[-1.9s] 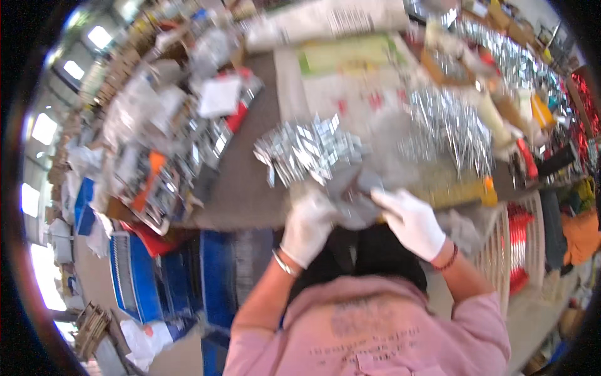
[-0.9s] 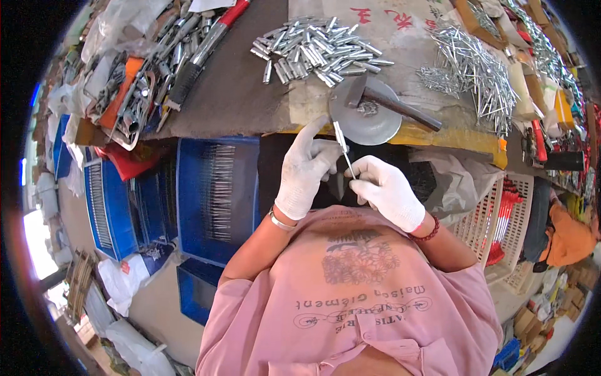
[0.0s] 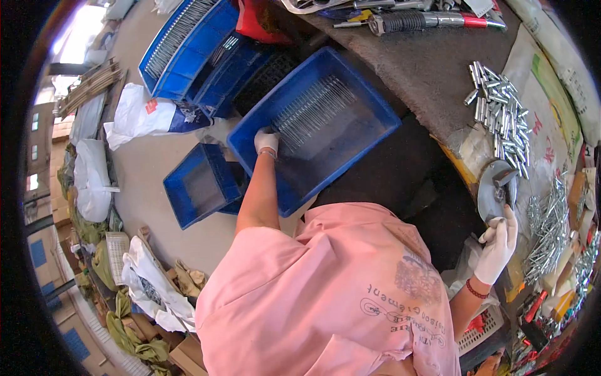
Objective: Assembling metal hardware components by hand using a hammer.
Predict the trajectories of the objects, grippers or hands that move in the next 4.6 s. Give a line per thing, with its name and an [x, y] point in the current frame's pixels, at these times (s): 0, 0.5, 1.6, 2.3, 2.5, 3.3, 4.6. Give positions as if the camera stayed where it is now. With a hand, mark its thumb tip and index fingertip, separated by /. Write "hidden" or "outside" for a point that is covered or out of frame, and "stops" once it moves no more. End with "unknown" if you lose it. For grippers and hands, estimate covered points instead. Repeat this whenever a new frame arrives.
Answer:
short metal socket: hidden hidden [480, 178] [477, 184] [483, 180] [475, 185] [476, 189]
thin metal rod: hidden hidden hidden hidden [514, 214] [492, 213] [480, 196]
left hand: [278, 136]/[272, 130] [300, 84]/[295, 79] [478, 178]/[484, 174] [477, 188]/[478, 184] [479, 184]/[480, 180] [469, 186]/[474, 183] [470, 187]/[476, 186]
right hand: [504, 222]/[505, 207] [493, 222]/[493, 207] [528, 245]/[529, 242] [520, 236]/[525, 232] [509, 219]/[513, 214] [494, 219]/[496, 217] [482, 206]/[480, 202]

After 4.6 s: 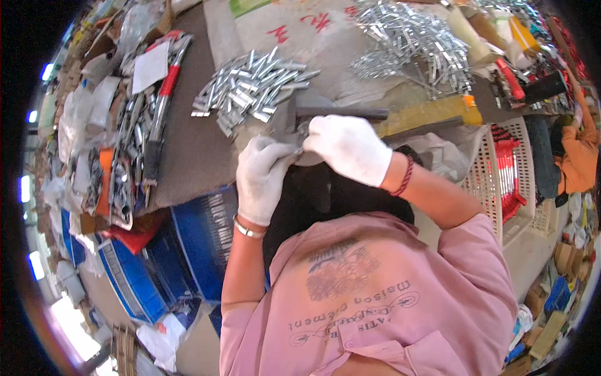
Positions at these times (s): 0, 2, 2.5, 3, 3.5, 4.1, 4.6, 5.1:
hammer with dark handle: [331, 112] [331, 112] [331, 112] [329, 112] [322, 131] [325, 118] stops
short metal socket: [296, 151] [297, 151] [295, 154] [298, 152] [297, 150] [297, 152] [292, 154] [275, 162]
thin metal rod: [304, 149] [308, 147] [316, 144] [324, 142] [321, 146] [320, 149] [318, 173] [299, 189]
left hand: [291, 158]/[290, 152] [293, 160]/[292, 153] [294, 160]/[291, 153] [296, 158]/[292, 155] [293, 159]/[290, 153] [296, 160]/[292, 152] [283, 164]/[276, 144] [281, 180]/[262, 160]
right hand: [316, 149]/[312, 150] [316, 142]/[311, 137] [311, 147]/[306, 143] [346, 123]/[332, 104] [352, 151]/[329, 133] [339, 158]/[342, 152] [332, 182]/[326, 173] [315, 204]/[304, 185]

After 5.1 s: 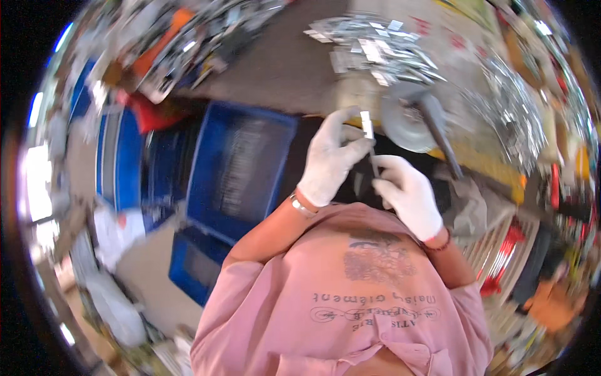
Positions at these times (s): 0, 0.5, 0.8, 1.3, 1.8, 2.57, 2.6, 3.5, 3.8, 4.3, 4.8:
short metal socket: [367, 125] [229, 190] [233, 193] hidden hidden hidden hidden hidden hidden hidden hidden
thin metal rod: [374, 162] [243, 196] hidden hidden hidden hidden hidden hidden hidden hidden hidden
short metal socket: hidden hidden hidden hidden [329, 61] [395, 125] [393, 125] stops
thin metal rod: hidden hidden hidden hidden hidden [421, 137] [420, 136] [408, 134] [415, 138] [421, 138] [408, 134]
left hand: [366, 144]/[354, 115] [236, 188]/[230, 188] [231, 192]/[225, 189] [217, 122]/[213, 120] [327, 72]/[327, 65] [391, 128]/[393, 121] [389, 128]/[391, 122] [386, 131]/[387, 125] stops
right hand: [379, 184]/[376, 162] [433, 141]/[426, 121] [437, 140]/[430, 122] [434, 146]/[422, 139] [479, 162]/[476, 155] [435, 143]/[433, 140] [434, 145]/[433, 142] [421, 141]/[421, 141] [464, 134]/[465, 130] [465, 120]/[469, 120] [408, 136]/[413, 133]

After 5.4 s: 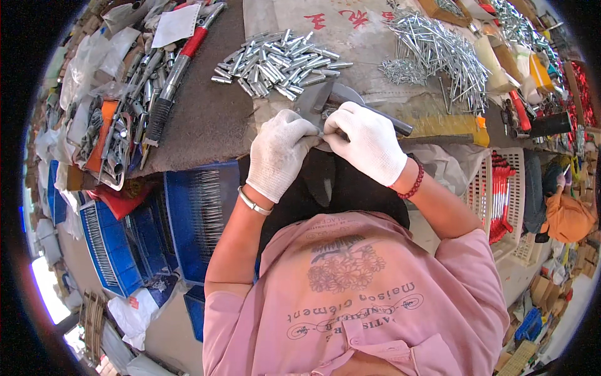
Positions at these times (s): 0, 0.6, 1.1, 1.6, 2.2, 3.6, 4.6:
hammer with dark handle: [338, 101] [361, 112] [345, 104] [355, 106] stops
short metal socket: [316, 135] [318, 138] [315, 133] [314, 137] [307, 142] [204, 235] [223, 244]
thin metal rod: [328, 133] [346, 135] [339, 142] [332, 149] [323, 168] [225, 243] [236, 243]
left hand: [315, 142]/[312, 137] [314, 145]/[309, 139] [306, 141]/[312, 138] [310, 142]/[309, 133] [302, 156]/[295, 126] [209, 237]/[206, 230] [216, 248]/[212, 246]
right hand: [331, 136]/[333, 133] [378, 135]/[365, 109] [370, 129]/[360, 115] [344, 159]/[342, 153] [332, 184]/[321, 178] [322, 182]/[309, 172] [340, 176]/[332, 171]

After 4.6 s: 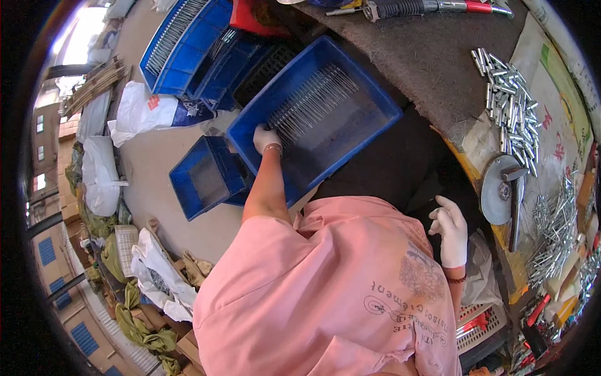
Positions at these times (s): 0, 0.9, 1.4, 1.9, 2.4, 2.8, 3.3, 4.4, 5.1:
short metal socket: hidden hidden [464, 71] [484, 182] stops
thin metal rod: hidden hidden hidden [536, 234] [484, 198] [484, 196] [487, 207] [487, 203] [486, 197]
left hand: [268, 131]/[265, 126] [469, 93]/[470, 75] [468, 85]/[474, 74] [480, 184]/[484, 179] [473, 185]/[478, 180] stops
right hand: [442, 212]/[437, 198] [444, 224]/[440, 209] [519, 250]/[521, 248] [532, 236]/[535, 234] [489, 207]/[490, 209] [487, 203]/[488, 204] [528, 220]/[530, 218] [502, 208]/[508, 211] [487, 201]/[495, 195]

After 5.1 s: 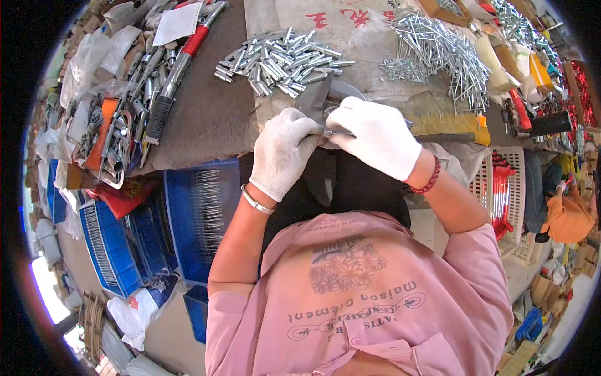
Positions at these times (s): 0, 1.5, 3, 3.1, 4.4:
hammer with dark handle: [336, 98] [355, 128] [337, 101] stops
short metal socket: [321, 133] [321, 131] [214, 194] [207, 205] hidden
thin metal rod: [335, 133] [355, 126] [243, 211] [235, 219] hidden
left hand: [319, 141]/[316, 136] [318, 138]/[317, 132] [224, 202]/[208, 191] [217, 212]/[202, 204] [203, 252]/[203, 252]
right hand: [339, 134]/[337, 123] [388, 150]/[365, 129] [362, 134]/[351, 98] [365, 129]/[354, 95] [368, 121]/[358, 100]

